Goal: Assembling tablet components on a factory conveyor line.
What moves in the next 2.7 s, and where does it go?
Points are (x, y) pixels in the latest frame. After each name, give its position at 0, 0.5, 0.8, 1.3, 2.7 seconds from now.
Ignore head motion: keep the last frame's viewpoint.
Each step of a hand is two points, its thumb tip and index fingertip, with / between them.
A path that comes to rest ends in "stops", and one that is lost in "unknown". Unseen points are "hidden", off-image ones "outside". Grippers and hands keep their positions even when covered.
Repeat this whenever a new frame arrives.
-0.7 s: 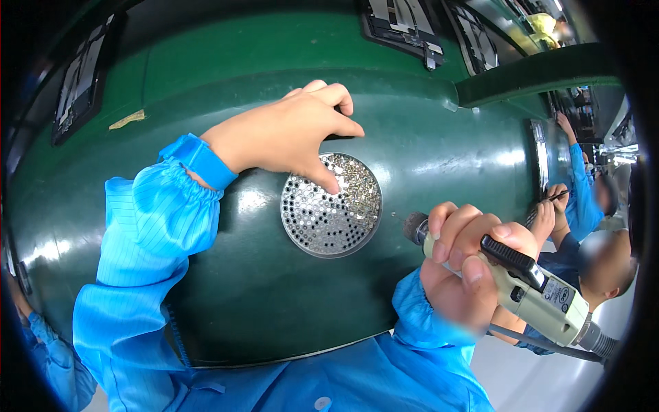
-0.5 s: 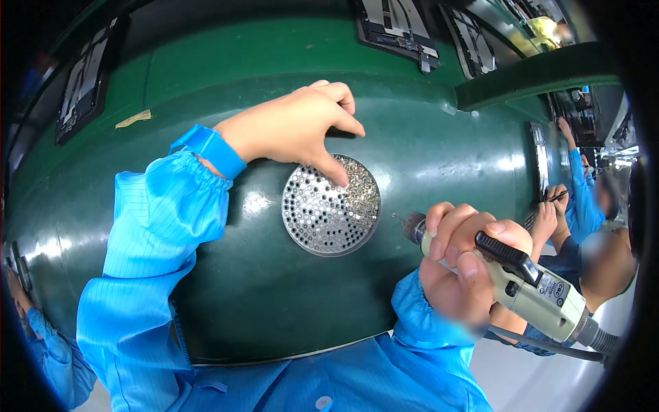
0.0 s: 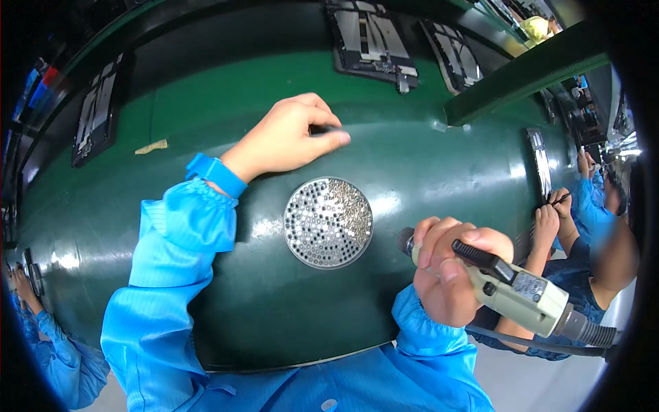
pale green electric screwdriver: (507, 286) (471, 276) (457, 274) (458, 267) (438, 273)
open tablet assembly with black frame: (371, 43) (358, 35) (346, 29) (162, 229) (211, 240)
left hand: (337, 153)/(338, 131) (341, 85)/(342, 59) (333, 52)/(341, 41) (169, 285)/(166, 265) (220, 312)/(223, 302)
right hand: (444, 272)/(474, 232) (399, 247)/(430, 229) (386, 244)/(417, 230) (404, 244)/(430, 217) (396, 252)/(409, 215)

